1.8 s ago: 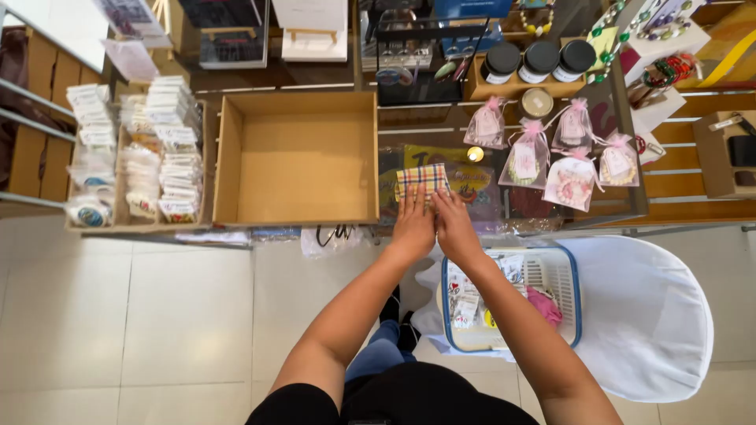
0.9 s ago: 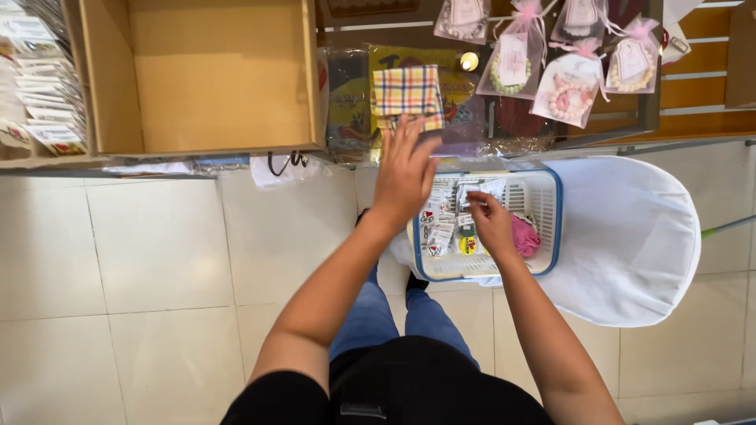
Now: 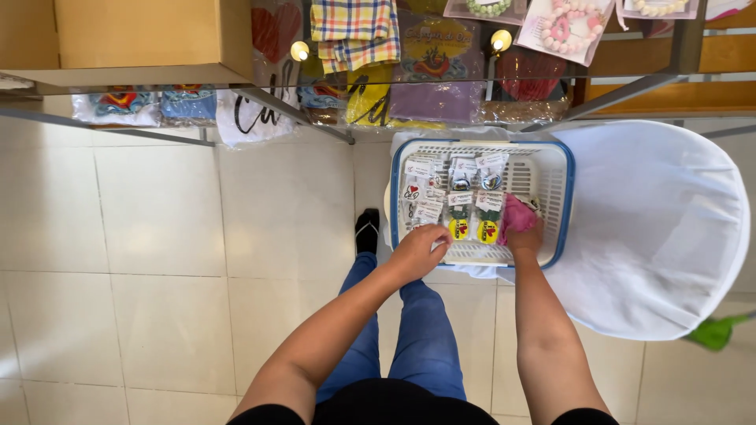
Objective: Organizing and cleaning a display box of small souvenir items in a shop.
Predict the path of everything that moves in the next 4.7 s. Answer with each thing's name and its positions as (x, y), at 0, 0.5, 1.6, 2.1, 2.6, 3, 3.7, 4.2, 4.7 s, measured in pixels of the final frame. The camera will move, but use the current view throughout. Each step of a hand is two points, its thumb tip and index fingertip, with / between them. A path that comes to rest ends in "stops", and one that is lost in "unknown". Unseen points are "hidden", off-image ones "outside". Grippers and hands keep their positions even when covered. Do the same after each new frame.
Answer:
pink cleaning cloth: (517, 216) (529, 232) outside outside outside outside outside outside outside
shallow brown cardboard box: (124, 35) (124, 35) (124, 35) (124, 35) (124, 35) (124, 35) outside outside outside
left hand: (445, 246)/(448, 245) (460, 243)/(461, 237) outside outside outside outside outside outside outside
right hand: (511, 223)/(528, 216) (539, 225)/(547, 227) (75, 277)/(90, 270) (41, 204)/(58, 189) outside (56, 23)/outside outside outside outside

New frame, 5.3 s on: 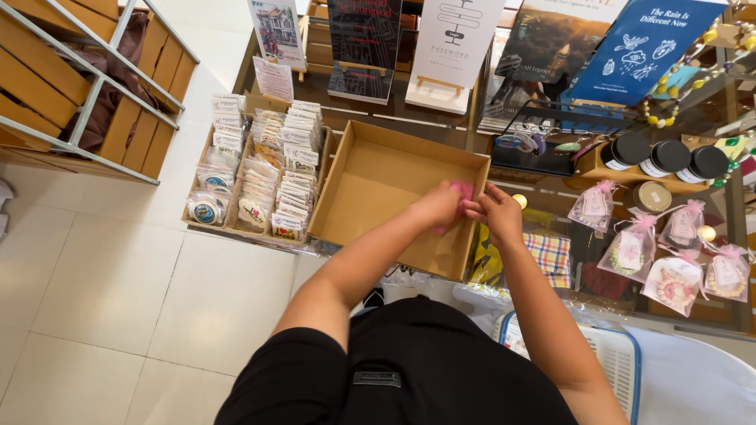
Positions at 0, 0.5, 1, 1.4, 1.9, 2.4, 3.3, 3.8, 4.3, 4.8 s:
pink cleaning cloth: (458, 198) (427, 257) (390, 226) (391, 233) (337, 173) (337, 249) (456, 237) (394, 194) (391, 141) (477, 153)
shallow brown cardboard box: (399, 198) (400, 205) (398, 203) (396, 209) (401, 204) (407, 209) (405, 199) (407, 208) (407, 213) (409, 207)
left hand: (461, 210)/(460, 203) (419, 257)/(429, 258) (375, 241)/(395, 227) (369, 233)/(394, 239) (341, 182)/(339, 184) (322, 273)/(340, 263) (441, 245)/(466, 237) (389, 209)/(396, 198) (385, 167)/(396, 144) (464, 171)/(484, 156)
right hand: (482, 195)/(490, 185) (478, 190)/(483, 179) (473, 188)/(477, 175) (471, 193)/(474, 178) (363, 275)/(361, 257) (357, 273)/(361, 265) (475, 218)/(465, 200) (477, 224)/(471, 197) (478, 200)/(489, 172) (479, 192)/(483, 168)

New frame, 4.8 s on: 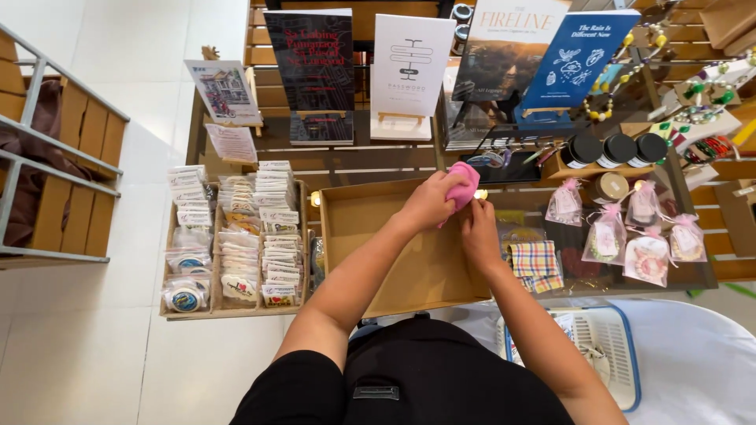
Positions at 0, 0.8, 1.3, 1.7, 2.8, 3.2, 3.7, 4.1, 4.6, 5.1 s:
pink cleaning cloth: (462, 184) (445, 224) (446, 221) (455, 271) (399, 260) (366, 298) (412, 253) (464, 297) (485, 372) (495, 408)
shallow brown cardboard box: (404, 246) (403, 248) (401, 244) (401, 245) (395, 247) (394, 244) (387, 251) stops
left hand: (452, 203)/(469, 186) (435, 242)/(440, 224) (439, 232)/(445, 213) (445, 285)/(457, 273) (386, 275)/(404, 259) (361, 301)/(364, 298) (410, 278)/(414, 238) (487, 347)/(473, 300) (487, 389)/(467, 341) (493, 414)/(486, 384)
right hand: (468, 219)/(468, 195) (470, 220)/(470, 195) (472, 221)/(472, 193) (473, 225)/(472, 193) (457, 241)/(464, 206) (456, 243)/(461, 206) (468, 251)/(470, 227) (469, 293)/(460, 280) (479, 377)/(483, 359) (493, 415)/(495, 397)

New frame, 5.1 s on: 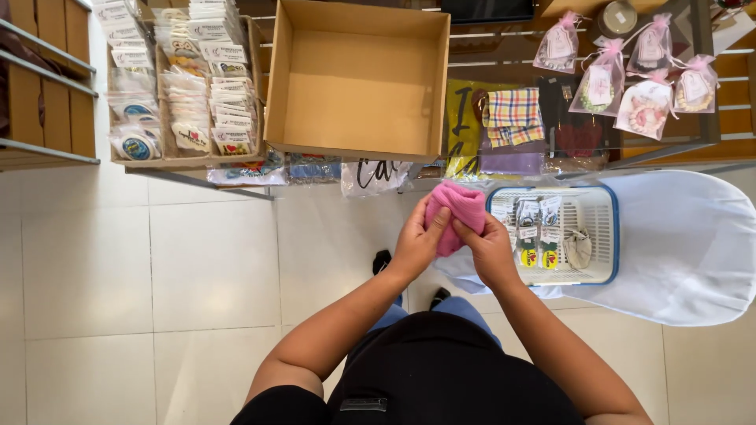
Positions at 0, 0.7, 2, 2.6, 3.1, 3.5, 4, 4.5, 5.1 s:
pink cleaning cloth: (456, 214) (545, 236) (529, 222) (552, 229) (534, 234) (548, 236) (448, 238) (366, 215) (359, 103)
packaged white souvenir with red heart: hidden hidden (520, 206) (516, 222) (504, 221) (544, 213) (484, 207) (399, 189) (396, 127)
left hand: (449, 211)/(447, 191) (535, 218)/(548, 221) (541, 212)/(502, 194) (548, 212)/(548, 204) (531, 219)/(527, 211) (563, 243)/(541, 208) (454, 247)/(443, 209) (373, 232)/(363, 196) (361, 128)/(364, 81)
right hand: (455, 225)/(459, 210) (543, 234)/(538, 221) (524, 208)/(526, 211) (522, 219)/(525, 219) (510, 219)/(514, 219) (548, 214)/(546, 211) (496, 204)/(488, 197) (400, 197)/(396, 185) (398, 137)/(397, 120)

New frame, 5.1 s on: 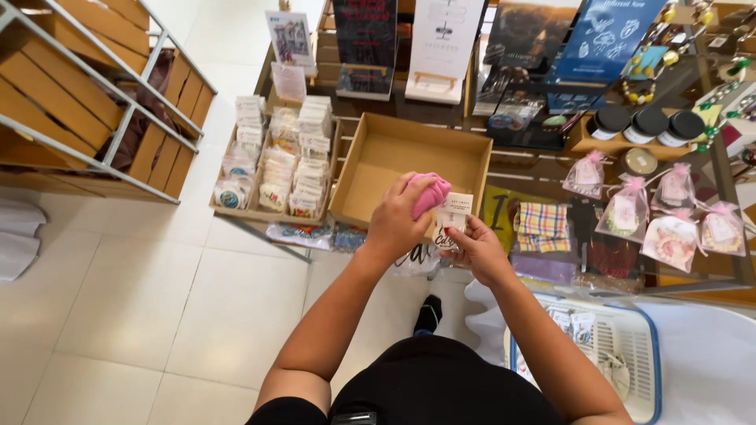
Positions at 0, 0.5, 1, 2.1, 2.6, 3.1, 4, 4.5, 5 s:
pink cleaning cloth: (429, 195) (502, 166) (497, 171) (421, 136) (402, 163) (388, 130) (388, 155) (336, 132) (326, 135)
packaged white souvenir with red heart: (451, 222) (488, 202) (498, 146) (443, 149) (439, 134) (425, 143) (434, 138) (393, 136) (394, 139)
left hand: (425, 215)/(436, 180) (494, 183)/(516, 154) (481, 186)/(506, 165) (432, 134)/(443, 100) (409, 157)/(425, 136) (390, 130)/(397, 96) (391, 155)/(412, 131) (343, 127)/(342, 100) (331, 133)/(335, 105)
right hand: (451, 230)/(453, 216) (480, 197)/(481, 181) (504, 169)/(498, 148) (453, 159)/(452, 156) (452, 146)/(451, 144) (436, 152)/(436, 150) (442, 154)/(445, 149) (400, 146)/(407, 142) (403, 148)/(408, 146)

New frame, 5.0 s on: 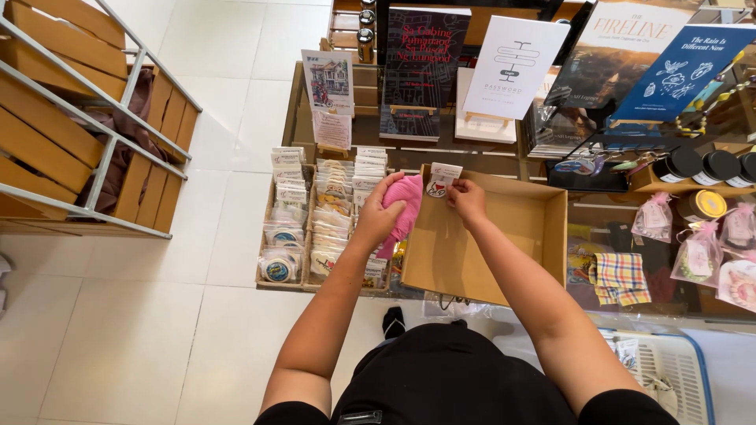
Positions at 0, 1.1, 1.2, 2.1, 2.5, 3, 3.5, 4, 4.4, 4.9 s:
pink cleaning cloth: (403, 208) (475, 241) (489, 256) outside outside (634, 407) (629, 410) outside outside outside
packaged white souvenir with red heart: hidden hidden hidden hidden hidden hidden (591, 365) (613, 381) (676, 422) (634, 405)
left hand: (409, 206)/(410, 172) (478, 244)/(483, 206) (496, 258)/(498, 219) outside/(677, 399) outside/(653, 406) (644, 409)/(623, 376) (636, 410)/(614, 379) outside/(636, 391) outside outside
right hand: (448, 187)/(452, 183) (489, 224)/(492, 212) (516, 238)/(518, 225) (708, 412)/(711, 399) outside/(690, 419) (612, 391)/(610, 386) (590, 375)/(599, 365) (613, 387)/(620, 380) outside/(672, 418) outside/(636, 408)

